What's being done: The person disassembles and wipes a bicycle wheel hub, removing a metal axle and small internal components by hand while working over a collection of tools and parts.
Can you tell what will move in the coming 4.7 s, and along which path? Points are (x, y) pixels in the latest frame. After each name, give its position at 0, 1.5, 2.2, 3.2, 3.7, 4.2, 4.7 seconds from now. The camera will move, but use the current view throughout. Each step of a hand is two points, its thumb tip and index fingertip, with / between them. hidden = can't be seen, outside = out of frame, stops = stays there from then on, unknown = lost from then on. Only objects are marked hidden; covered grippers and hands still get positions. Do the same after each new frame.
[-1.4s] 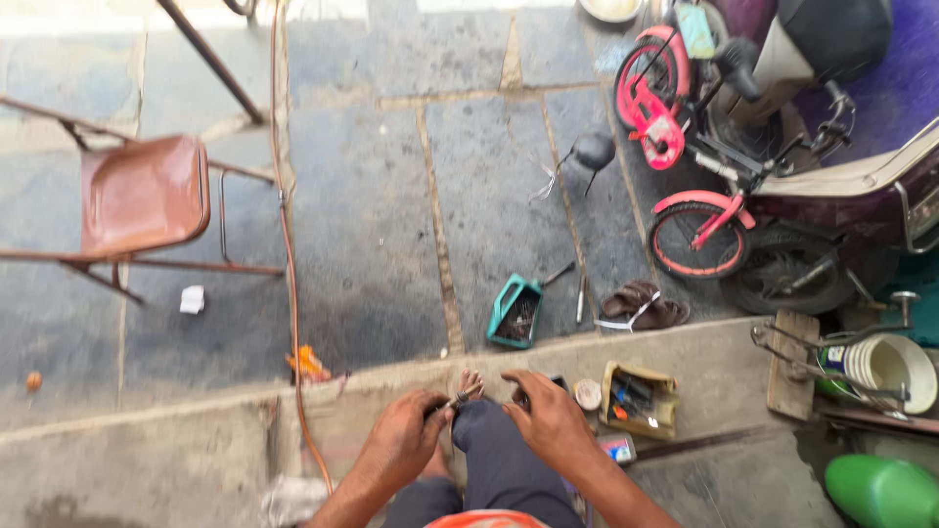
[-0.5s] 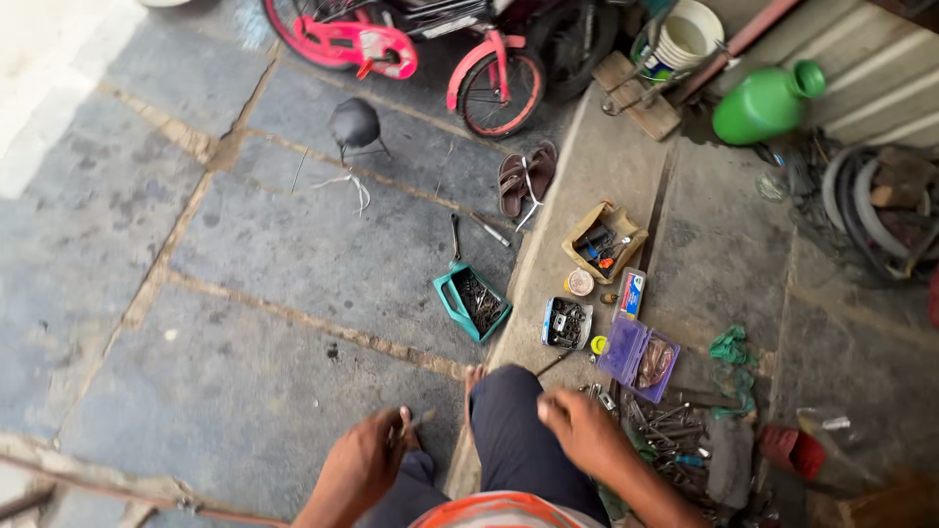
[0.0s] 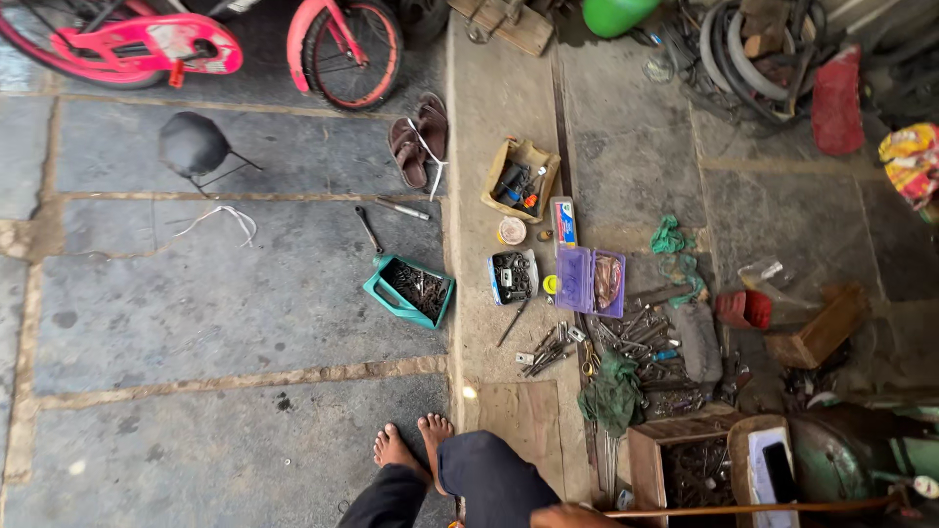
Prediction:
threaded metal axle: hidden (308, 466) outside (422, 482) (450, 429) (468, 410) (444, 405)
purple plastic box with hinged lid: (591, 282) (591, 282) (591, 282) (591, 282) (591, 282) (591, 282) (600, 325)
left hand: (429, 459)/(385, 425) (319, 476)/(315, 478) outside/(344, 525) (421, 485)/(414, 482) (441, 444)/(443, 434) (462, 415)/(461, 409) (445, 409)/(441, 405)
right hand: (535, 525)/(545, 510) (513, 401)/(520, 390) (454, 476)/(462, 463) (430, 488)/(422, 473) (450, 420)/(457, 434) (479, 396)/(480, 402) (550, 357)/(566, 344)

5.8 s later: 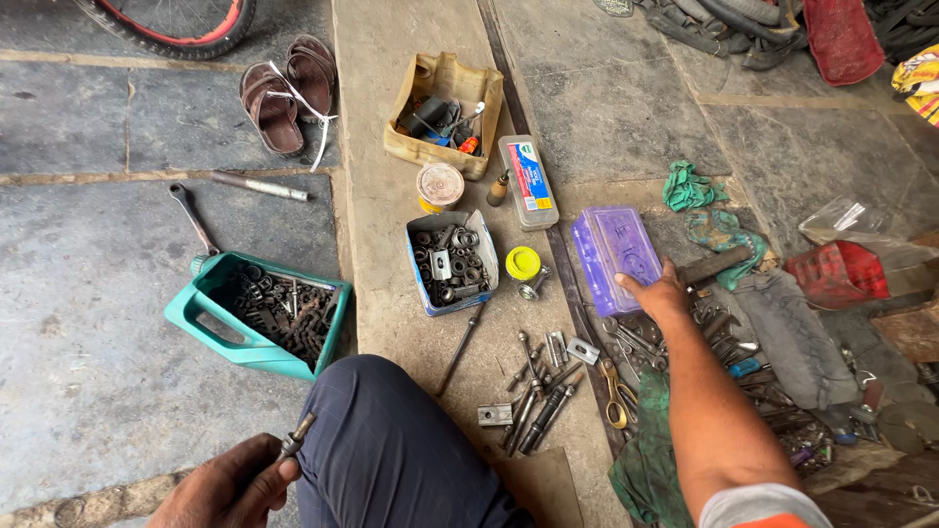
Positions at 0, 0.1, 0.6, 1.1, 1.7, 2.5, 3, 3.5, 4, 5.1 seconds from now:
threaded metal axle: (288, 447) (289, 449) (282, 441) (285, 443) (288, 450) (272, 447) (286, 443) (299, 480) (303, 484) (203, 483)
chrome bicycle wheel hub: (534, 285) (534, 285) (534, 285) (534, 285) (534, 285) (534, 285) (534, 285) (537, 281) (549, 300) (332, 440)
purple plastic box with hinged lid: (616, 260) (614, 263) (621, 256) (617, 254) (611, 256) (617, 249) (610, 259) (593, 269) stops
left hand: (297, 458)/(284, 460) (297, 457)/(285, 460) (288, 451)/(277, 466) (291, 449)/(279, 476) (290, 462)/(280, 467) (279, 457)/(266, 467) (299, 446)/(279, 471) (301, 452)/(316, 460) (312, 466)/(319, 462) (242, 512)/(214, 484)
right hand: (613, 277)/(673, 255) (611, 285)/(668, 260) (655, 256)/(682, 244) (655, 254)/(668, 249) (632, 266)/(648, 255) (652, 263)/(674, 247) (631, 291)/(658, 277) (524, 295)/(527, 275) (543, 303)/(553, 295) (319, 484)/(307, 421)

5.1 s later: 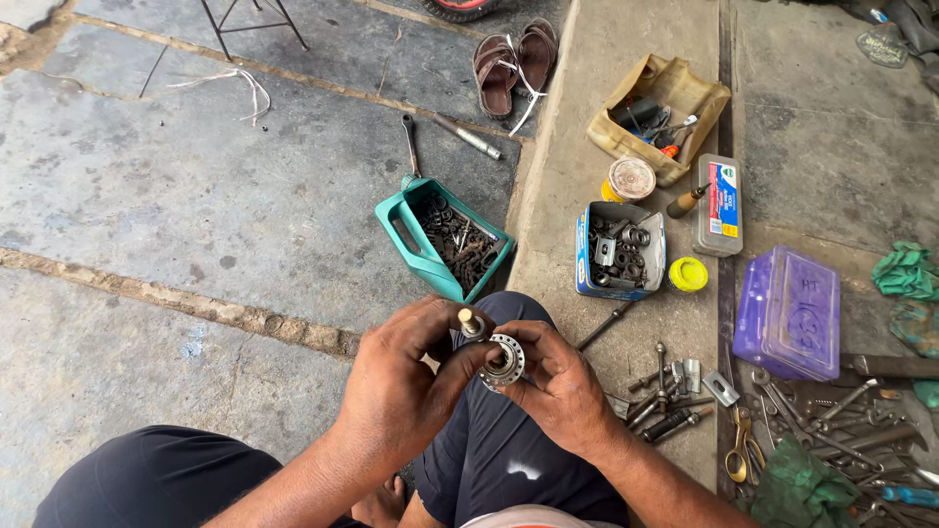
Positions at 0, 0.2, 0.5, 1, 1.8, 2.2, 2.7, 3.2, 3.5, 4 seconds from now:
threaded metal axle: (471, 326) (491, 341) (488, 352) (459, 346) (481, 307) (500, 322) (532, 355) (532, 355) (537, 357) (538, 364)
chrome bicycle wheel hub: (502, 361) (501, 361) (490, 357) (503, 353) (471, 315) (472, 332) (483, 360) (485, 359) (492, 360) (492, 369)
small dark cone nut: hidden hidden hidden hidden hidden (538, 381) (578, 349) (574, 354) (577, 354) (579, 362)
left hand: (491, 357)/(476, 330) (504, 363)/(489, 336) (490, 335)/(483, 312) (426, 284)/(489, 329) (400, 282)/(475, 300) (402, 283)/(457, 337) (418, 287)/(450, 366) (425, 288)/(449, 365) (435, 288)/(455, 369) (439, 299)/(456, 378)
right hand: (497, 384)/(501, 333) (493, 386)/(497, 334) (484, 378)/(489, 327) (493, 374)/(485, 318) (477, 392)/(455, 355) (538, 381)/(547, 350) (579, 370)/(575, 329) (576, 372)/(578, 344) (589, 340)/(577, 347) (588, 362)/(578, 325)

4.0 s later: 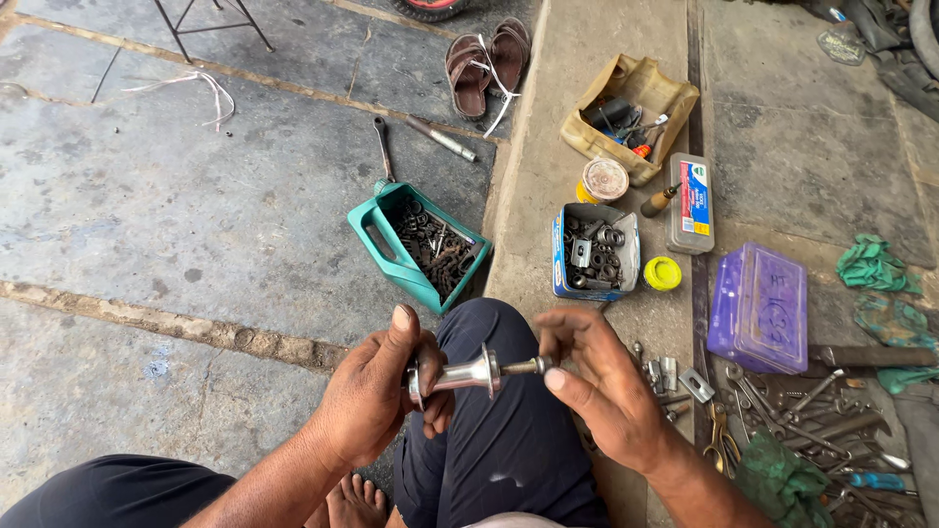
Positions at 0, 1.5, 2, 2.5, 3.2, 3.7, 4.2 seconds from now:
threaded metal axle: (503, 370) (497, 389) (505, 404) stops
chrome bicycle wheel hub: (456, 377) (451, 397) (460, 407) (465, 402) stops
small dark cone nut: (544, 365) (537, 381) (537, 402) (539, 396) (537, 391) (535, 388) (531, 399)
left hand: (398, 307)/(419, 388) (442, 418)/(455, 403) (454, 432)/(457, 405) (453, 427)/(451, 401) (451, 420)/(454, 390) (451, 421)/(444, 398) (448, 420)/(446, 397)
right hand: (553, 366)/(543, 327) (539, 386)/(530, 353) (533, 378)/(515, 364) (541, 388)/(530, 355) (539, 374)/(520, 357) (533, 387)/(527, 358) (535, 372)/(524, 348)

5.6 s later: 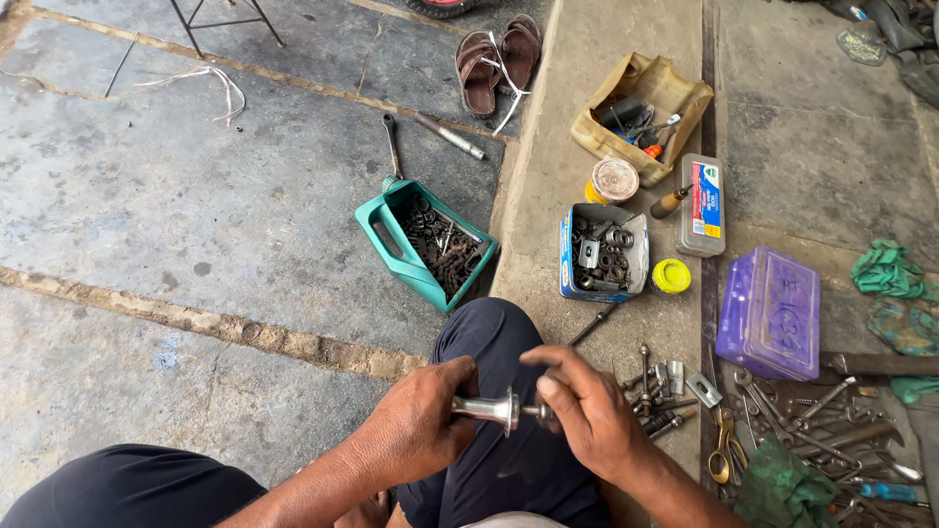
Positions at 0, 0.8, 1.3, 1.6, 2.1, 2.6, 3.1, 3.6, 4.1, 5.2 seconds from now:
right hand: (541, 386)/(528, 360) (540, 399)/(529, 366) (540, 409)/(536, 369) (539, 404)/(533, 368) (534, 386)/(528, 356) (537, 392)/(523, 365) (535, 403)/(525, 368) (531, 397)/(522, 358) (533, 393)/(518, 369) (537, 404)/(529, 370)

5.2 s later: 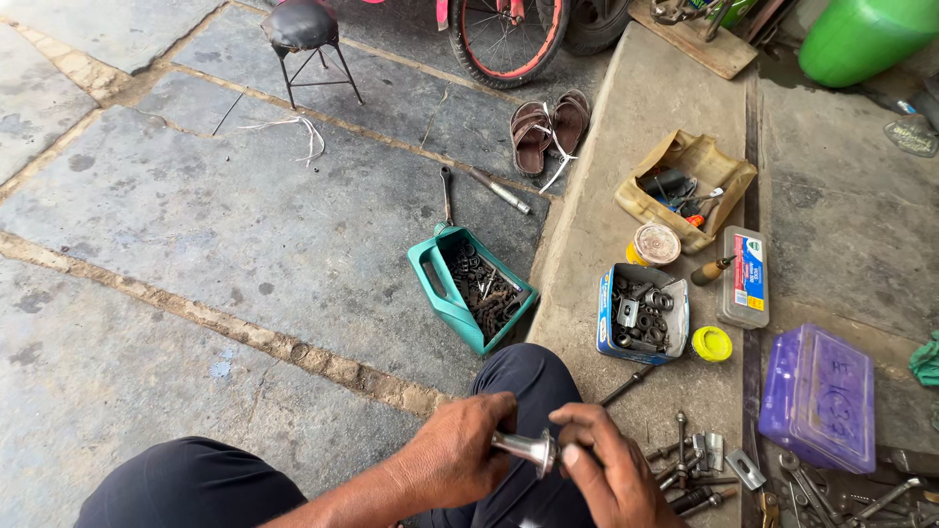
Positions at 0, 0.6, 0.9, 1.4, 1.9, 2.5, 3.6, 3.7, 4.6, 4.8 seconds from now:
right hand: (573, 447)/(566, 413) (567, 438)/(562, 404) (568, 443)/(559, 408) (569, 453)/(563, 404) (562, 423)/(555, 392) (562, 426)/(556, 394) (564, 441)/(556, 402) (562, 430)/(555, 398) (559, 430)/(549, 396) (562, 441)/(551, 405)

